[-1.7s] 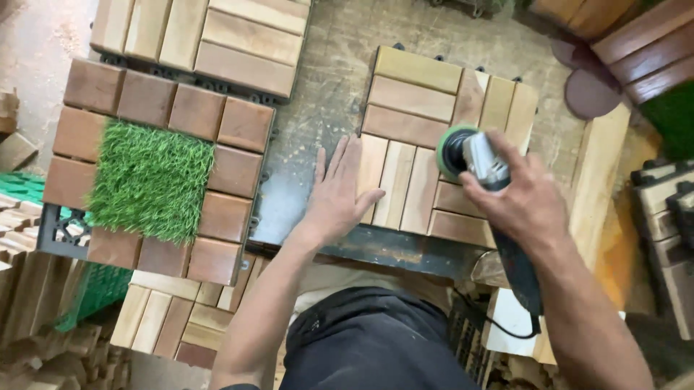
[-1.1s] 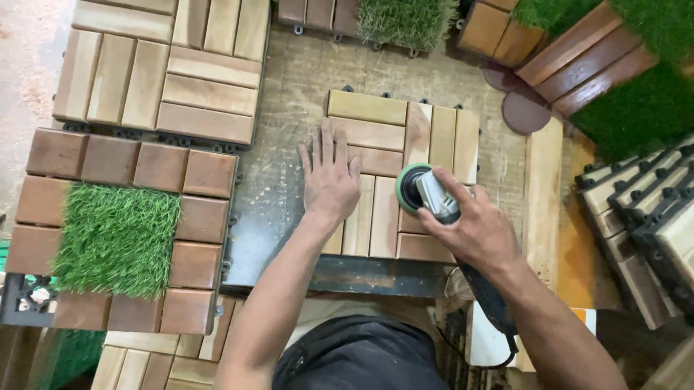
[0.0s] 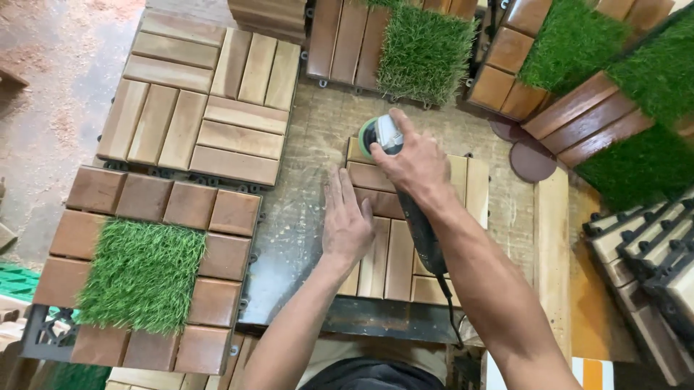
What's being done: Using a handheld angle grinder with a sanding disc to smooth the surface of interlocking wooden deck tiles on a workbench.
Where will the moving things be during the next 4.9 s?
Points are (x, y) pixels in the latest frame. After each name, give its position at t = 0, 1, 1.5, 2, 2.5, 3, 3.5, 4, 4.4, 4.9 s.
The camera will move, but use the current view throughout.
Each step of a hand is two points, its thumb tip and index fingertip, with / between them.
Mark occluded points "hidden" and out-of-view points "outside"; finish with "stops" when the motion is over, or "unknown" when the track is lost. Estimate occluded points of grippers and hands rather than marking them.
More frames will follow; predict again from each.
angle grinder with green sanding pad: (408, 195) (486, 207) (461, 206) (504, 217) (474, 220) (467, 204) (466, 206) (467, 211) (478, 248) (504, 262)
left hand: (367, 203)/(344, 170) (375, 204)/(352, 171) (374, 205)/(352, 173) (375, 204)/(356, 176) (375, 205)/(357, 176) (377, 203)/(358, 176) (377, 203)/(359, 176) (385, 204)/(368, 177) (407, 187)/(393, 157) (417, 185)/(401, 154)
right hand: (371, 147)/(392, 113) (465, 156)/(489, 130) (433, 157)/(456, 127) (487, 163)/(514, 138) (448, 162)/(471, 141) (436, 154)/(460, 123) (437, 154)/(461, 124) (433, 164)/(455, 132) (446, 203)/(464, 170) (475, 223)/(496, 190)

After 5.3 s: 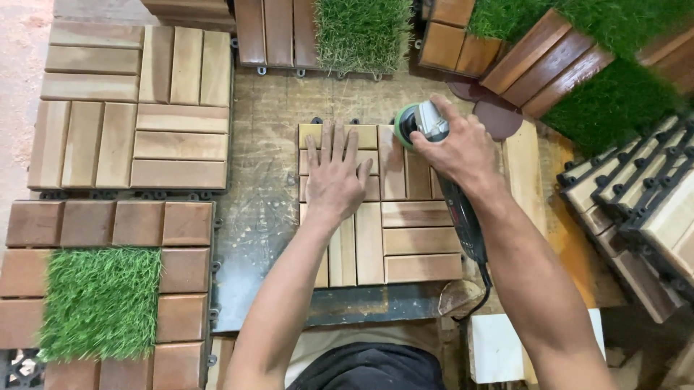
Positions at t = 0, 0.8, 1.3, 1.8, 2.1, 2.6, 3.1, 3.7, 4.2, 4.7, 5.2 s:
angle grinder with green sanding pad: (447, 181) (468, 240) (466, 209) (449, 201) (459, 232) (494, 232) (471, 194) (471, 256) (462, 279) (445, 276) (452, 267)
left hand: (373, 161)/(355, 131) (372, 161)/(355, 133) (366, 162)/(358, 139) (364, 162)/(354, 141) (361, 156)/(353, 130) (358, 156)/(350, 131) (359, 153)/(348, 135) (361, 166)/(356, 145) (338, 207)/(326, 177) (334, 207)/(317, 177) (361, 228)/(344, 197)
right hand: (413, 136)/(433, 99) (431, 209)/(449, 167) (429, 167)/(448, 129) (410, 157)/(429, 117) (421, 194)/(439, 154) (465, 190)/(482, 154) (433, 150)/(458, 115) (433, 221)/(455, 179) (423, 241)/(443, 199) (407, 244)/(423, 200) (414, 230)/(435, 188)

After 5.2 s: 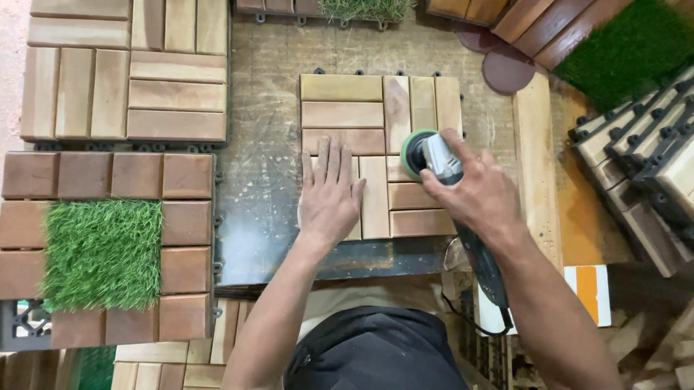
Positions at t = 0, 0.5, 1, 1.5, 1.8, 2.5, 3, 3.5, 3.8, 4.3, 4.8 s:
angle grinder with green sanding pad: (461, 214) (502, 247) (456, 259) (503, 275) (448, 277) (503, 248) (493, 195) (482, 167) (482, 151) (440, 123) (432, 123)
right hand: (422, 178)/(443, 134) (468, 210)/(496, 165) (411, 229)/(427, 184) (467, 238)/(489, 199) (408, 259)/(422, 213) (468, 208)/(493, 173) (460, 147)/(485, 113) (453, 114)/(480, 77) (454, 97)/(481, 62) (409, 66)/(432, 28) (395, 74)/(417, 35)

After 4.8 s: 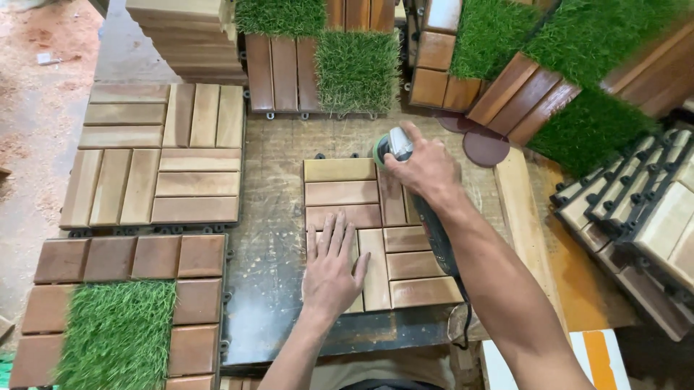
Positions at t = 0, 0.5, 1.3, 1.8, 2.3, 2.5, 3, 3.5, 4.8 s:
angle grinder with green sanding pad: (420, 199) (447, 203) (467, 204) (440, 200) (418, 200) (417, 201) (421, 204) (424, 203) (430, 216)
right hand: (384, 161)/(400, 128) (415, 157)/(434, 129) (439, 154)/(463, 127) (406, 153)/(428, 123) (380, 159)/(402, 124) (379, 161)/(399, 126) (385, 162)/(405, 127) (391, 161)/(409, 127) (391, 172)/(412, 138)

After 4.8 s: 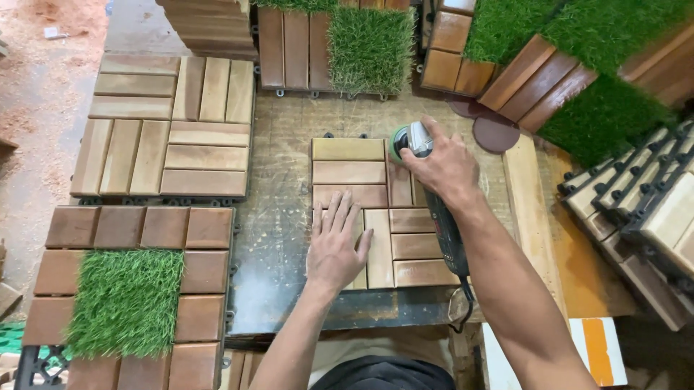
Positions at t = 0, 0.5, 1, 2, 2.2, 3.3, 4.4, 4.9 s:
angle grinder with green sanding pad: (437, 198) (429, 214) (430, 203) (436, 232) (442, 225) (477, 247) (420, 183) (371, 181)
left hand: (373, 230)/(360, 204) (425, 267)/(416, 239) (446, 261)/(432, 234) (476, 296)/(454, 269) (472, 290)/(452, 263) (329, 232)/(312, 212) (348, 237)/(324, 213) (344, 237)/(322, 214)
right hand: (401, 153)/(422, 120) (392, 167)/(416, 134) (395, 174)/(430, 123) (411, 250)/(439, 209) (415, 233)/(441, 212) (443, 247)/(461, 232) (388, 185)/(412, 171) (338, 186)/(365, 167)

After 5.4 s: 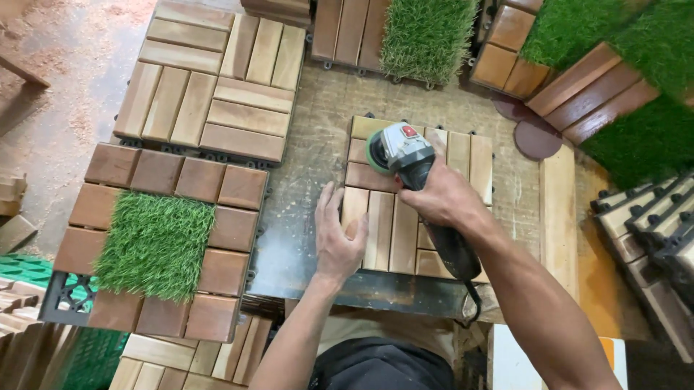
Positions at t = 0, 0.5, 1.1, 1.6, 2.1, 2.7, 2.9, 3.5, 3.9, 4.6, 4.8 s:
angle grinder with green sanding pad: (425, 197) (499, 218) (519, 262) (455, 227) (407, 222) (466, 267) (503, 276) (507, 309) (467, 316) (416, 245) (410, 227)
left hand: (368, 215)/(342, 189) (375, 218)/(351, 189) (378, 211)/(349, 177) (369, 207)/(345, 179) (331, 202)/(315, 171) (349, 206)/(340, 178) (366, 198)/(351, 170) (377, 176)/(362, 137) (374, 175)/(361, 136) (345, 138)/(352, 128) (334, 132)/(340, 123)
right hand: (392, 200)/(423, 174) (470, 213)/(490, 208) (491, 254)/(518, 249) (425, 223)/(452, 211) (377, 228)/(412, 205) (437, 268)/(469, 250) (472, 271)/(493, 259) (481, 300)/(514, 282) (441, 316)/(477, 297) (394, 252)/(412, 213) (390, 233)/(416, 203)

